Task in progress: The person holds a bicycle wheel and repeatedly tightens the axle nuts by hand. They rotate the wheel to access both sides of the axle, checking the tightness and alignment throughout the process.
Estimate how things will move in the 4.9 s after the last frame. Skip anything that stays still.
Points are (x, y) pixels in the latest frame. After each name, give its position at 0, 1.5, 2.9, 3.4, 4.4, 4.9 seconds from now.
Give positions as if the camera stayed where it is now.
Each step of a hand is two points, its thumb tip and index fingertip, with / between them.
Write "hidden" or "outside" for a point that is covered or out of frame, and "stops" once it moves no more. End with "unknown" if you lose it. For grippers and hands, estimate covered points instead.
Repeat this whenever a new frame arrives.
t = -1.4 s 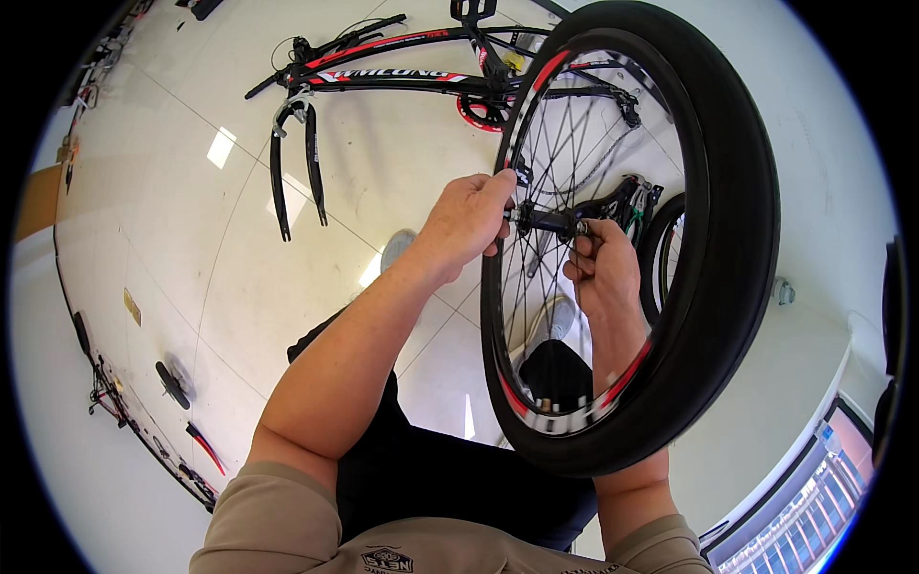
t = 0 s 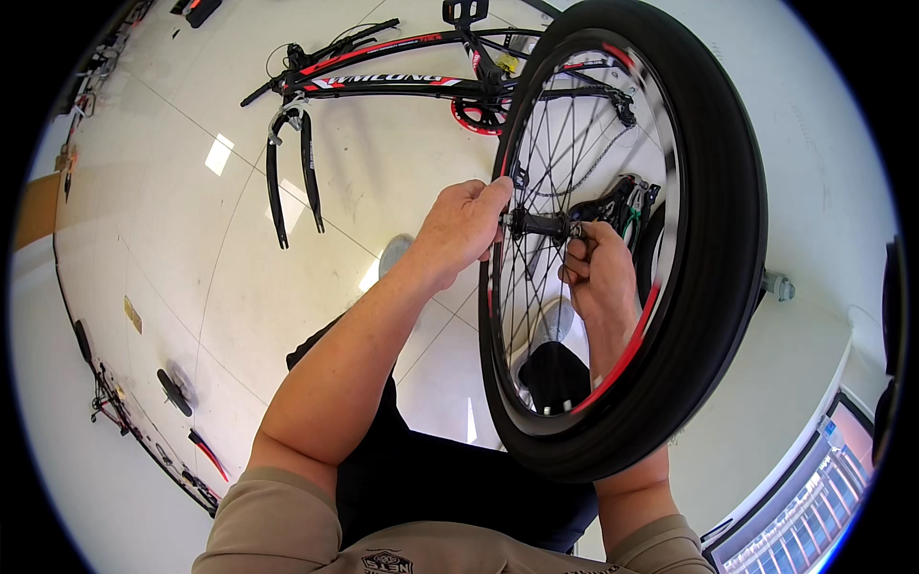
bicycle front wheel with black tire and red-white rim decals: (546, 225) (544, 226) (551, 228) (543, 231) (546, 227) (527, 221)
left hand: (507, 178)/(504, 215) (512, 213)/(504, 220) (529, 281)/(511, 222) (532, 196)/(491, 229) (527, 262)/(505, 215) (493, 260)/(475, 208)
right hand: (584, 223)/(583, 235) (583, 221)/(586, 236) (587, 227)/(589, 242) (580, 224)/(578, 240) (568, 227)/(562, 236) (571, 226)/(562, 231)

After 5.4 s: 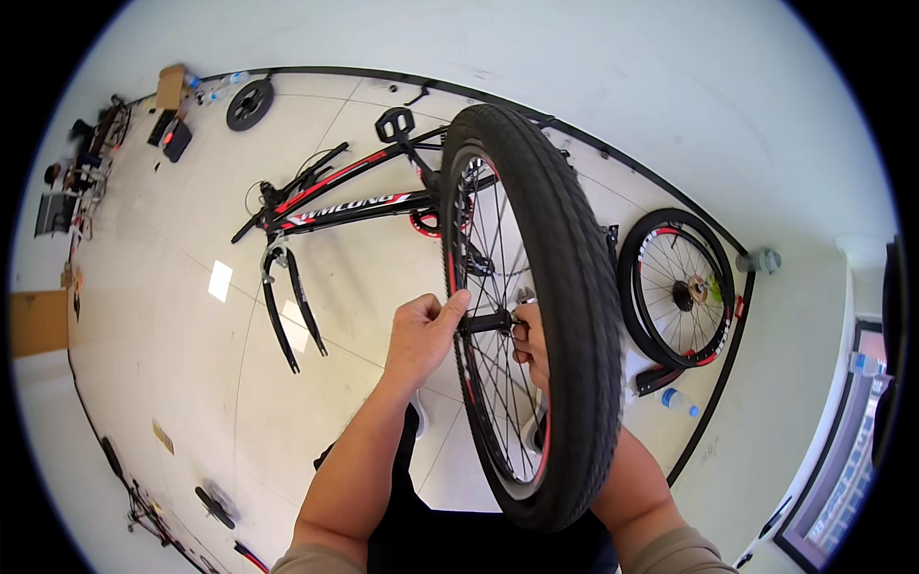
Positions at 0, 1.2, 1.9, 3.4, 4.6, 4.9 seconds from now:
bicycle front wheel with black tire and red-white rim decals: (491, 321) (464, 318) (478, 317) (462, 391) (453, 384) (454, 389)
left hand: (462, 294)/(442, 333) (442, 301)/(453, 306) (456, 299)/(449, 319) (435, 402)/(430, 398) (453, 420)/(421, 395) (436, 397)/(418, 400)
right hand: (526, 304)/(509, 306) (515, 310)/(522, 314) (517, 309)/(524, 315) (486, 375)/(497, 380) (490, 360)/(493, 370) (483, 371)/(485, 379)

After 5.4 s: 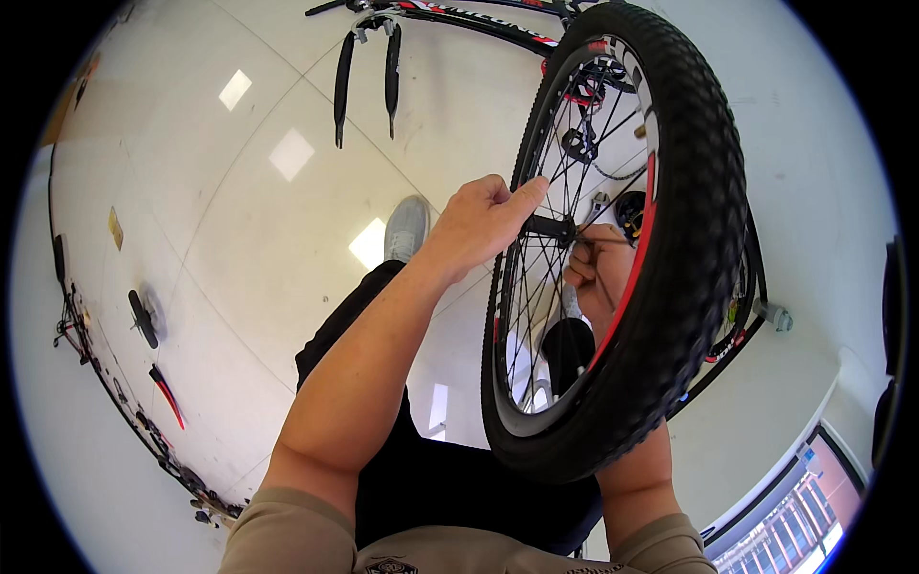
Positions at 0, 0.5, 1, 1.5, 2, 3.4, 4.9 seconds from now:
bicycle front wheel with black tire and red-white rim decals: (551, 228) (561, 229) (565, 227) (561, 226) (547, 236) (518, 223) (543, 226)
left hand: (550, 189)/(511, 220) (558, 202)/(514, 224) (562, 253)/(525, 224) (573, 253)/(519, 226) (536, 188)/(504, 236) (506, 162)/(481, 210) (509, 162)/(492, 207)
right hand: (586, 227)/(590, 239) (590, 225)/(592, 238) (597, 226)/(601, 234) (597, 225)/(596, 232) (586, 229)/(588, 234) (567, 226)/(564, 230) (585, 227)/(577, 230)

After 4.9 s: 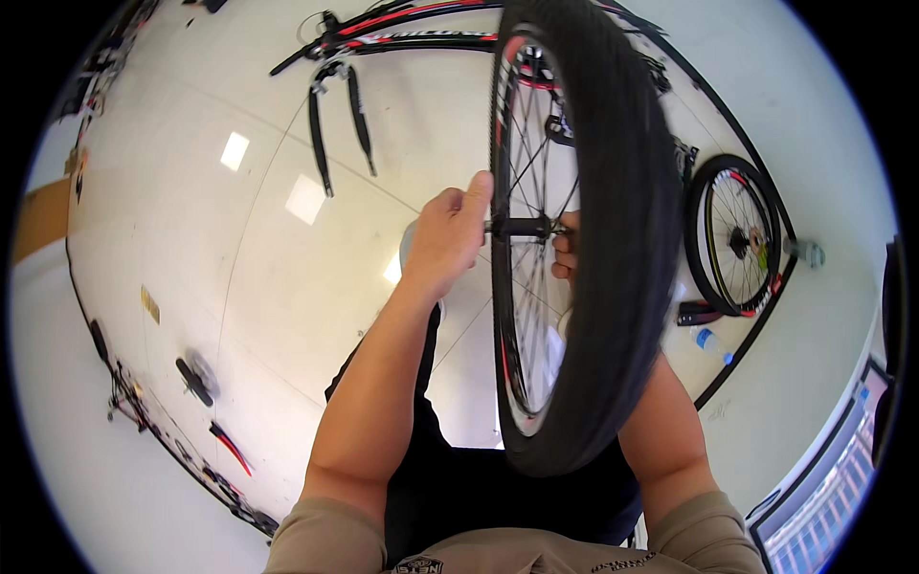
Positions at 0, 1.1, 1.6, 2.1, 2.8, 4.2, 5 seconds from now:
left hand: (476, 175)/(478, 219) (499, 175)/(488, 227) (502, 173)/(488, 223) (508, 176)/(492, 225) stops

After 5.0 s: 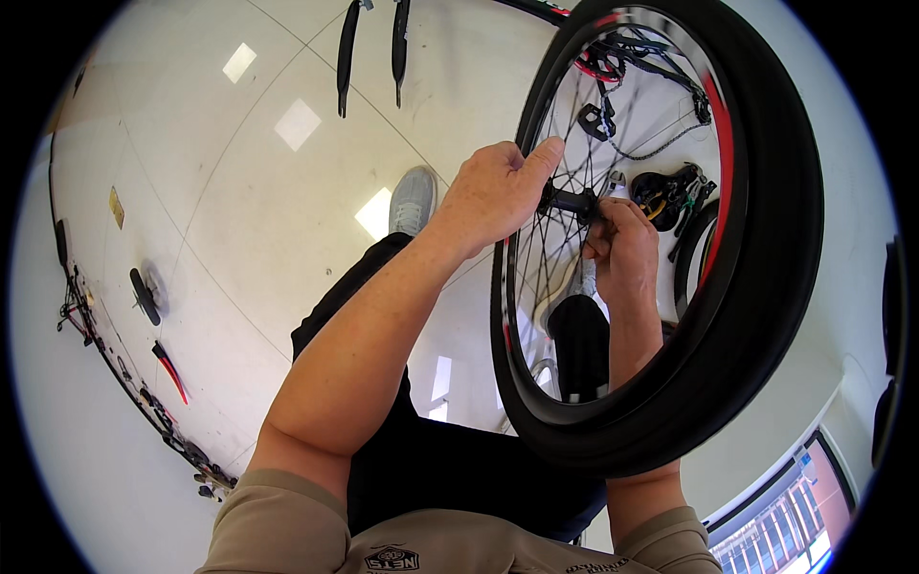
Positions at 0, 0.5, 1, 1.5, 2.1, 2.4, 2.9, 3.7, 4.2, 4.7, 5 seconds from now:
bicycle front wheel with black tire and red-white rim decals: (570, 201) (570, 202) (570, 202) (568, 203) (569, 202) (553, 218) (532, 259) (583, 199) (592, 191) (575, 197) (587, 200)
left hand: (556, 143)/(522, 186) (556, 145)/(521, 187) (557, 146)/(520, 188) (556, 148)/(518, 187) (558, 147)/(517, 188) (515, 206)/(515, 204) (509, 241)/(503, 243) (539, 186)/(538, 184) (578, 229)/(553, 179) (557, 131)/(524, 183) (576, 190)/(537, 190)
right hand: (608, 204)/(599, 204) (609, 204)/(598, 206) (607, 205)/(598, 204) (606, 203)/(597, 205) (605, 205)/(598, 206) (588, 217)/(585, 226) (565, 246)/(562, 257) (619, 198)/(618, 207) (633, 196)/(624, 197) (615, 197)/(607, 200) (619, 197)/(613, 205)

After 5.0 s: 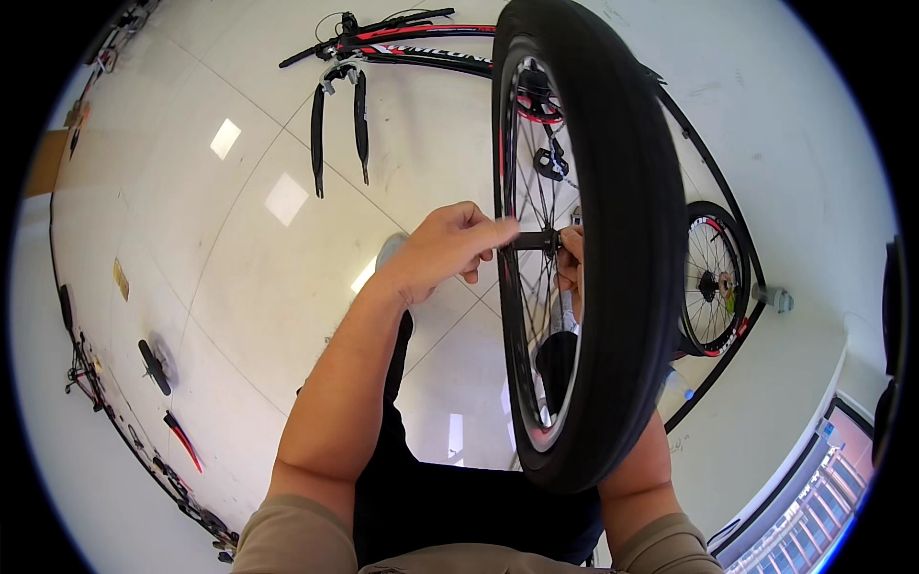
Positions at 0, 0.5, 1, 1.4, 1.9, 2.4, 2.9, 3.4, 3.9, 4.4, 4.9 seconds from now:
bicycle front wheel with black tire and red-white rim decals: (536, 241) (534, 239) (534, 237) (537, 236) (523, 242) (523, 241) (523, 235) (515, 233) (490, 228) (498, 234) (489, 233)
left hand: (518, 235)/(489, 242) (521, 268)/(497, 237) (524, 279)/(495, 237) (530, 226)/(489, 238) (491, 197)/(479, 239) (485, 200)/(481, 239) (479, 194)/(476, 228) (474, 190)/(471, 222) (467, 209)/(473, 207) (463, 211)/(467, 213) (460, 215)/(467, 213)
right hand: (567, 232)/(564, 241) (575, 228)/(570, 232) (573, 232)/(566, 236) (569, 229)/(563, 233) (558, 232)/(552, 236) (562, 232)/(556, 237) (562, 231)/(556, 236) (553, 230)/(547, 234) (558, 230)/(545, 234) (555, 240)/(537, 242) (550, 243)/(535, 246)

